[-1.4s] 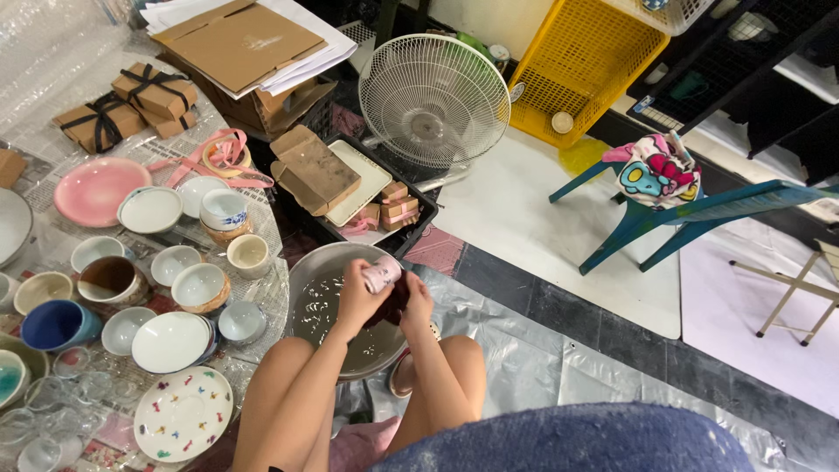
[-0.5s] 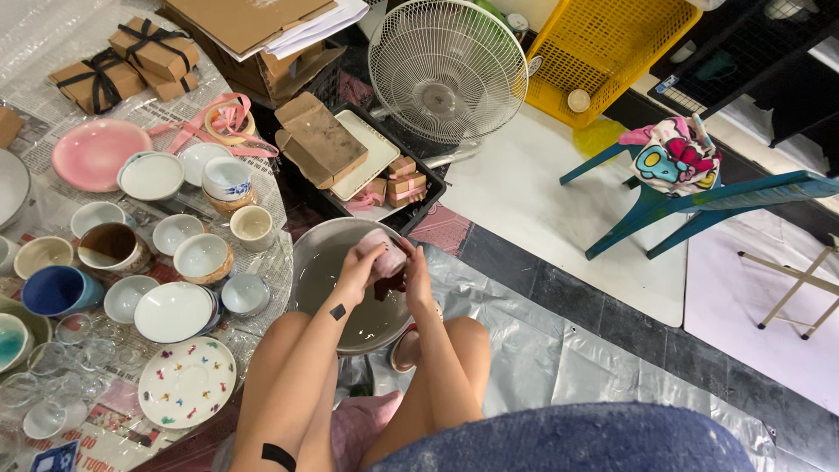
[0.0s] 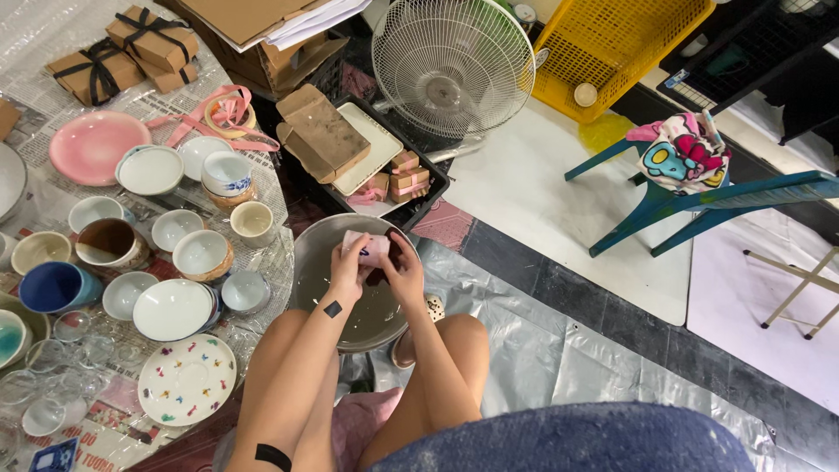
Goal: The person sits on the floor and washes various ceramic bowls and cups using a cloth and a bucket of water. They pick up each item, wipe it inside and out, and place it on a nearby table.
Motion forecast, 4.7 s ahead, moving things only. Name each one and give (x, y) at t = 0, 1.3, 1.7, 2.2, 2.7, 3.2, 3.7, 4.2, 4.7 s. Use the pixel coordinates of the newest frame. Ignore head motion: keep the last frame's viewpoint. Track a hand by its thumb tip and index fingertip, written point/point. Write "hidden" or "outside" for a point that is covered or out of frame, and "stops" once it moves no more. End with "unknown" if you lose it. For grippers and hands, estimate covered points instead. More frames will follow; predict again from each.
small pink cup: (367, 248) (374, 244) (378, 251) (367, 242) (354, 258) (226, 266) outside outside outside
dark maroon cloth: (384, 264) (376, 275) (398, 266) (388, 266) (390, 266) (382, 278) (381, 281) (362, 267) (356, 260)
left hand: (363, 238)/(357, 238) (382, 241)/(364, 227) (397, 259)/(376, 235) (387, 245)/(362, 223) (375, 261)/(359, 233) (258, 250)/(225, 230) outside outside outside
right hand: (382, 258)/(392, 235) (402, 257)/(403, 242) (408, 255)/(411, 237) (392, 260)/(390, 243) (405, 256)/(402, 239) (408, 253)/(401, 241) (404, 252)/(398, 241) (388, 243)/(383, 235) (388, 240)/(382, 233)

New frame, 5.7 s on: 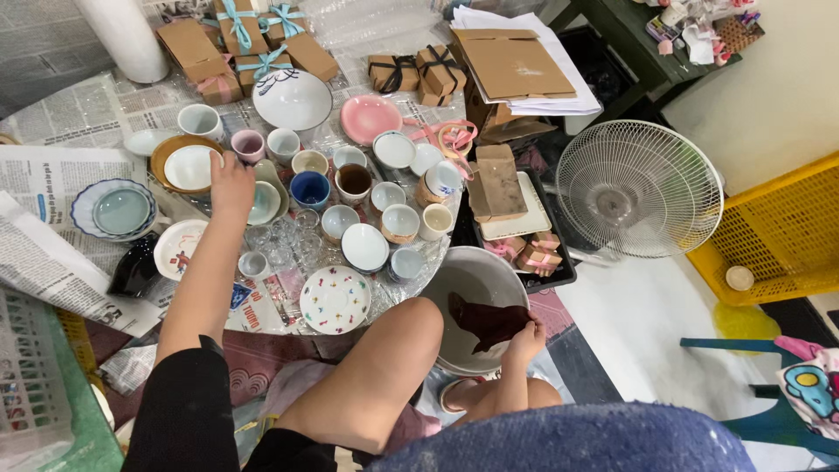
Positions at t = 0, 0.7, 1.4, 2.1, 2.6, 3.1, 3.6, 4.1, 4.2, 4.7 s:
white bowl with turquoise center: (260, 202) (344, 177) (468, 308) (451, 324) (478, 299) (485, 296) (489, 315) (491, 318) (490, 323) (495, 302)
dark maroon cloth: (490, 321) (475, 336) (499, 337) (506, 331) (490, 330) (495, 319) (495, 308) (498, 314) (496, 313) (487, 317)
left hand: (246, 178)/(242, 174) (323, 165)/(313, 147) (461, 298)/(452, 289) (442, 326)/(434, 321) (469, 298)/(456, 283) (474, 290)/(472, 280) (483, 307)/(482, 295) (480, 311)/(480, 301) (479, 314)/(479, 304) (484, 310)/(486, 284)
right hand: (534, 317)/(530, 307) (502, 316)/(502, 309) (525, 327)/(538, 328) (517, 326)/(530, 320) (510, 319)/(516, 313) (521, 310)/(522, 306) (513, 301)/(510, 293) (500, 316)/(515, 303) (500, 316)/(506, 297) (495, 308)/(494, 307)

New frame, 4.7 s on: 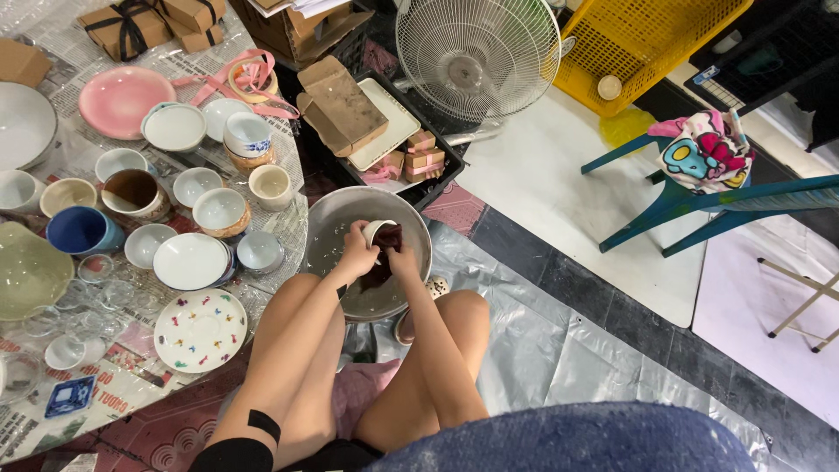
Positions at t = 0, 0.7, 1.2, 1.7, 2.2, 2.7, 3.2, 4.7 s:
white bowl with turquoise center: (379, 236) (385, 251) (379, 240) (382, 248) (383, 232) (381, 239) (375, 242) (382, 257)
right hand: (385, 241)/(386, 239) (400, 242)/(400, 230) (386, 242)/(387, 238) (395, 250)/(396, 228) (387, 238)/(391, 228) (397, 245)/(405, 234) (394, 247)/(401, 238) (393, 246)/(401, 245)

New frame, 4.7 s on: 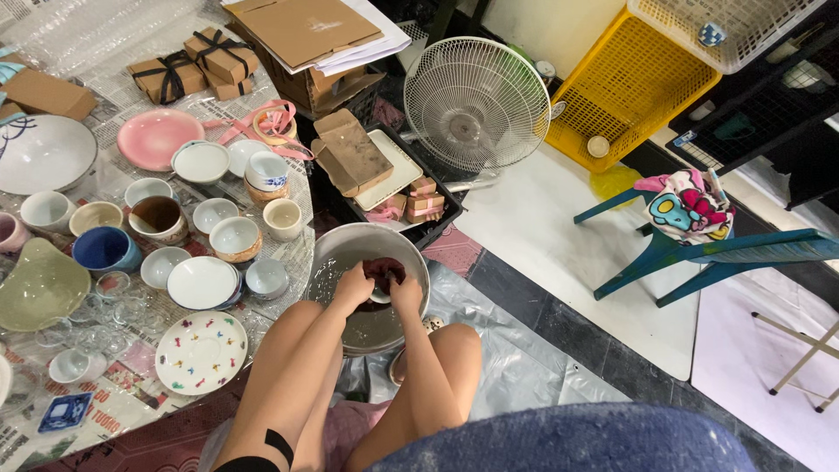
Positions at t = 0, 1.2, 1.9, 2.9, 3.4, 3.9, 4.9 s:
white bowl with turquoise center: (380, 286) (383, 279) (374, 266) (384, 277) (383, 281) (369, 262) (371, 270)
dark maroon cloth: (383, 274) (384, 268) (383, 271) (389, 279) (396, 272) (405, 269) (392, 272)
left hand: (369, 278)/(369, 266) (369, 269)/(368, 251) (356, 257)/(356, 248) (403, 292)/(367, 257) (396, 274)/(374, 275) (377, 253)/(356, 250) (368, 250)/(362, 261)
right hand: (391, 276)/(399, 275) (397, 267)/(395, 259) (404, 260)/(392, 254) (403, 267)/(395, 263) (423, 259)/(421, 261) (430, 261)/(421, 259) (385, 272)/(390, 259)

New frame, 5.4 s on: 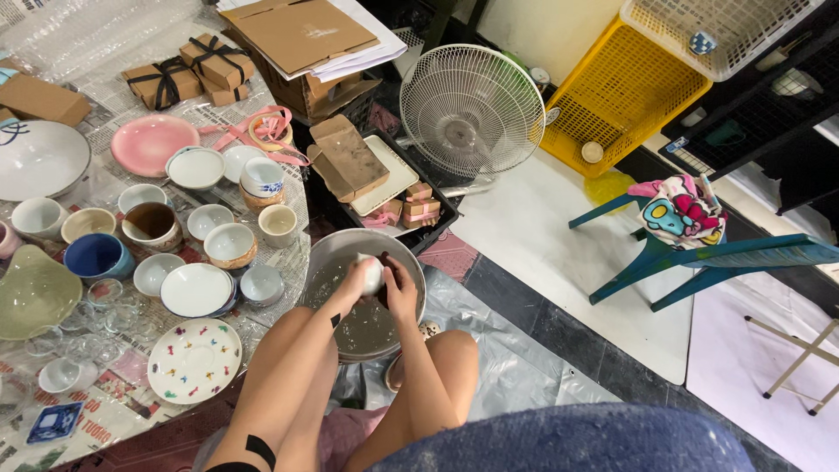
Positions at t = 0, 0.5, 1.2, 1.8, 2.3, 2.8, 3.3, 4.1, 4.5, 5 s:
white bowl with turquoise center: (371, 274) (354, 264) (381, 281) (395, 275) (382, 281) (389, 275) (383, 282) (364, 280) (365, 276) (368, 271)
dark maroon cloth: (388, 281) (374, 289) (383, 313) (391, 310) (399, 279) (384, 303) (399, 277) (372, 264) (382, 267) (382, 275)
left hand: (372, 257)/(378, 270) (346, 246)/(344, 251) (386, 307)/(381, 261) (396, 299)/(380, 251) (367, 285)/(375, 264) (374, 277)/(368, 265) (370, 276)/(368, 259) (364, 272)/(354, 274) (363, 273)/(355, 266) (365, 274)/(357, 261)
right hand: (387, 270)/(389, 260) (372, 278)/(376, 267) (396, 267)/(386, 271) (408, 269)/(407, 266) (396, 288)/(403, 266) (399, 277)/(405, 266) (396, 283)/(399, 265) (374, 279)/(383, 254) (370, 314)/(381, 266) (365, 298)/(375, 264)

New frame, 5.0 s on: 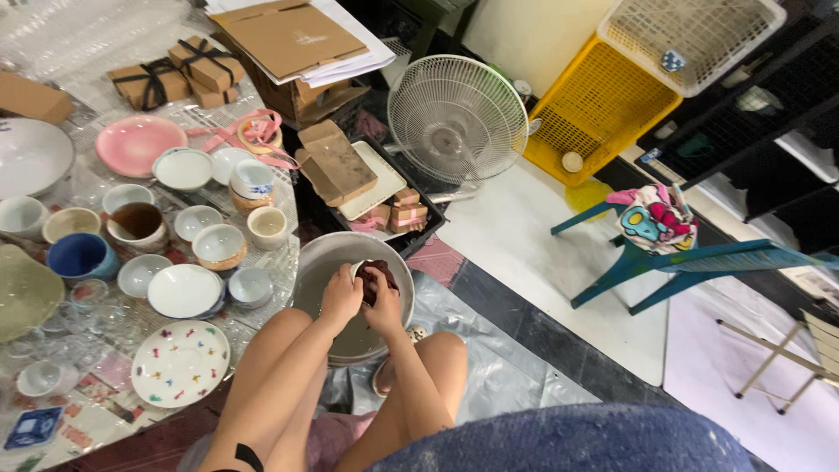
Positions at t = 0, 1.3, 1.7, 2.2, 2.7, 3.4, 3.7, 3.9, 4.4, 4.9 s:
white bowl with turquoise center: (361, 275) (368, 279) (379, 291) (378, 289) (378, 292) (369, 289) (370, 291) (372, 289) (357, 275) (191, 259)
dark maroon cloth: (375, 279) (387, 293) (385, 281) (391, 280) (382, 276) (382, 275) (370, 274) (381, 278) (372, 303) (387, 309)
left hand: (357, 278)/(349, 266) (353, 277)/(358, 257) (369, 296)/(374, 276) (359, 289)/(359, 286) (363, 290)/(365, 279) (353, 290)/(354, 282) (355, 292)/(355, 281) (356, 293)/(357, 281) (345, 274)/(338, 257) (180, 273)/(196, 275)
right hand: (358, 302)/(367, 268) (384, 282)/(401, 265) (387, 299)/(385, 272) (389, 295)/(393, 268) (381, 296)/(384, 268) (383, 293)/(381, 266) (378, 295)/(374, 268) (380, 292)/(385, 265) (383, 277)/(387, 269) (395, 275)/(403, 271)

